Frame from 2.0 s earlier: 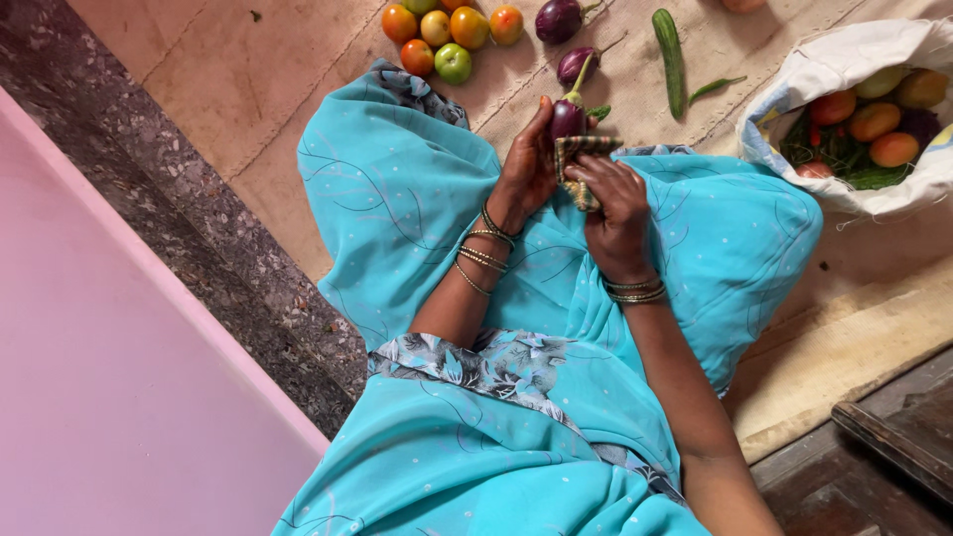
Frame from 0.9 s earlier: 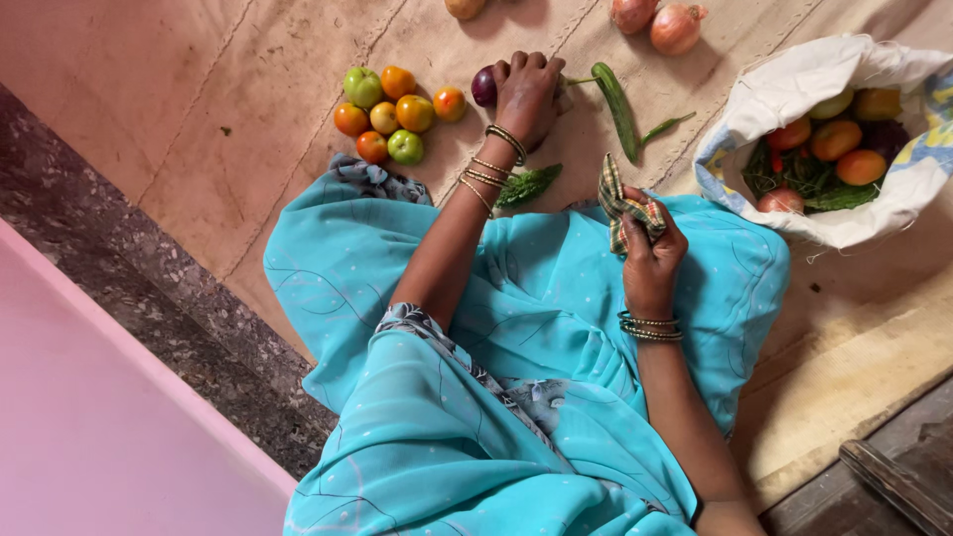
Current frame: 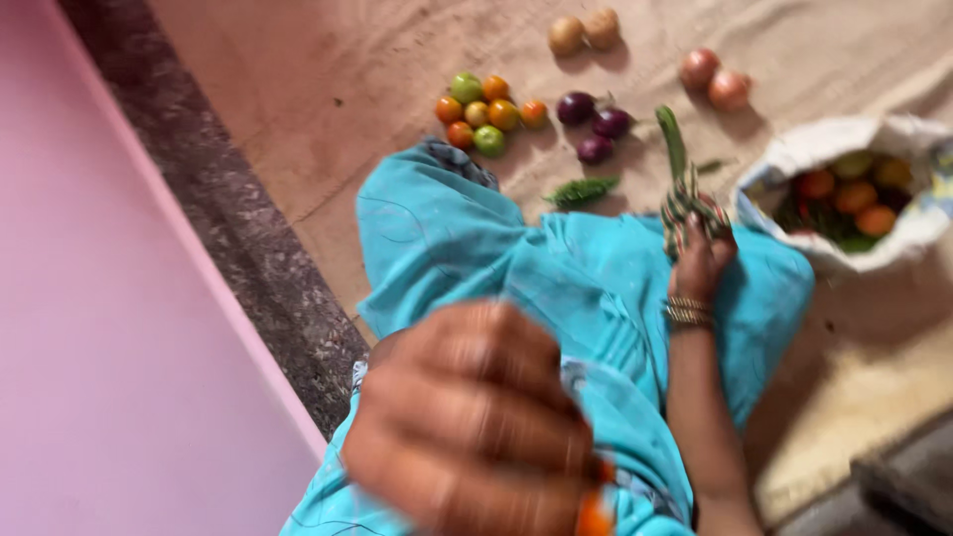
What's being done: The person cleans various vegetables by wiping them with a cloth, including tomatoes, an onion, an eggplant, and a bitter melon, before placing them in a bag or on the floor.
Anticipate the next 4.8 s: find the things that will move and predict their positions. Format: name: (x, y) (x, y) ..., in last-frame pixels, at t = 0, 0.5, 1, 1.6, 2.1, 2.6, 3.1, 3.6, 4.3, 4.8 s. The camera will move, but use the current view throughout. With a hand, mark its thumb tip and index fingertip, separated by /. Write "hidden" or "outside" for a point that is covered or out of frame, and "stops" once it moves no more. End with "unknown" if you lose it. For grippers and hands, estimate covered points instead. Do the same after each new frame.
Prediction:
green checked cloth: (688, 211) (692, 210) (693, 210) (694, 209) (692, 212) (683, 214) (664, 191) (578, 192) (587, 202) (584, 213)
left hand: (552, 466)/(560, 441) outside outside outside outside outside outside/(680, 503) (784, 167)/(779, 157) (837, 238)/(837, 233) (841, 212)/(847, 210)
right hand: (692, 214)/(701, 195) (694, 217)/(706, 199) (697, 216)/(709, 197) (696, 218)/(710, 198) (695, 218)/(705, 200) (686, 220)/(696, 200) (659, 200)/(664, 182) (587, 205)/(587, 186) (584, 212)/(582, 191) (581, 223)/(580, 202)

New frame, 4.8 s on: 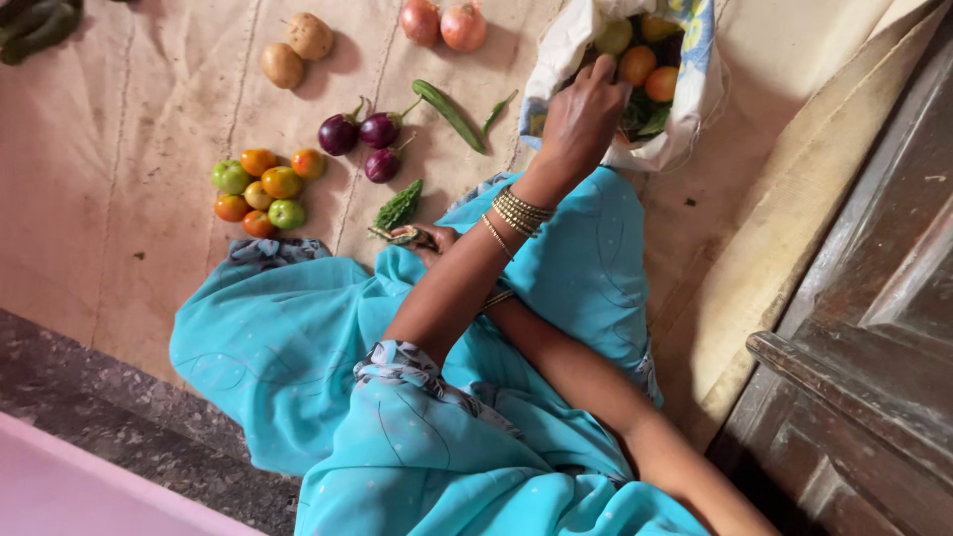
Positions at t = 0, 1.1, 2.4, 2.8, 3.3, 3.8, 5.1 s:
green checked cloth: (405, 237) (411, 224) (363, 250) (386, 261) (360, 262) (362, 237) (376, 260)
left hand: (609, 105)/(612, 102) (626, 54)/(625, 57) (353, 222)/(358, 199) (356, 209)/(362, 199) (358, 210)/(360, 196) (359, 208)/(367, 196) (351, 209)/(356, 186)
right hand: (409, 247)/(395, 230) (415, 236)/(401, 221) (399, 263)/(347, 252) (410, 267)/(369, 252) (392, 272)/(347, 265) (401, 250)/(355, 238) (411, 271)/(364, 264)

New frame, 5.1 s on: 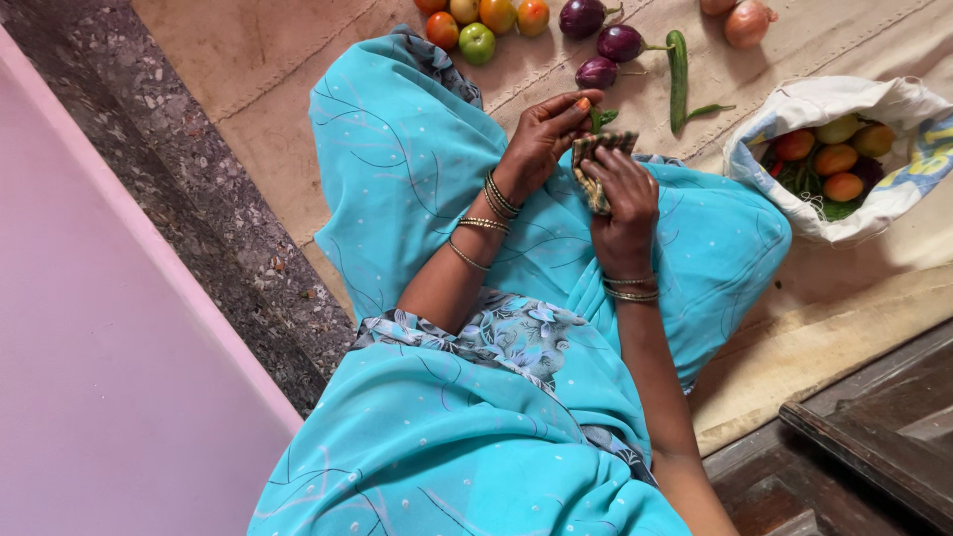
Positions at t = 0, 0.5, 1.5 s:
green checked cloth: (599, 164) (598, 153) (647, 155)
left hand: (584, 110)/(600, 98) (580, 113)/(596, 99) (580, 111)/(586, 112)
right hand: (610, 197)/(592, 159) (607, 184)/(590, 144) (637, 177)/(638, 134)

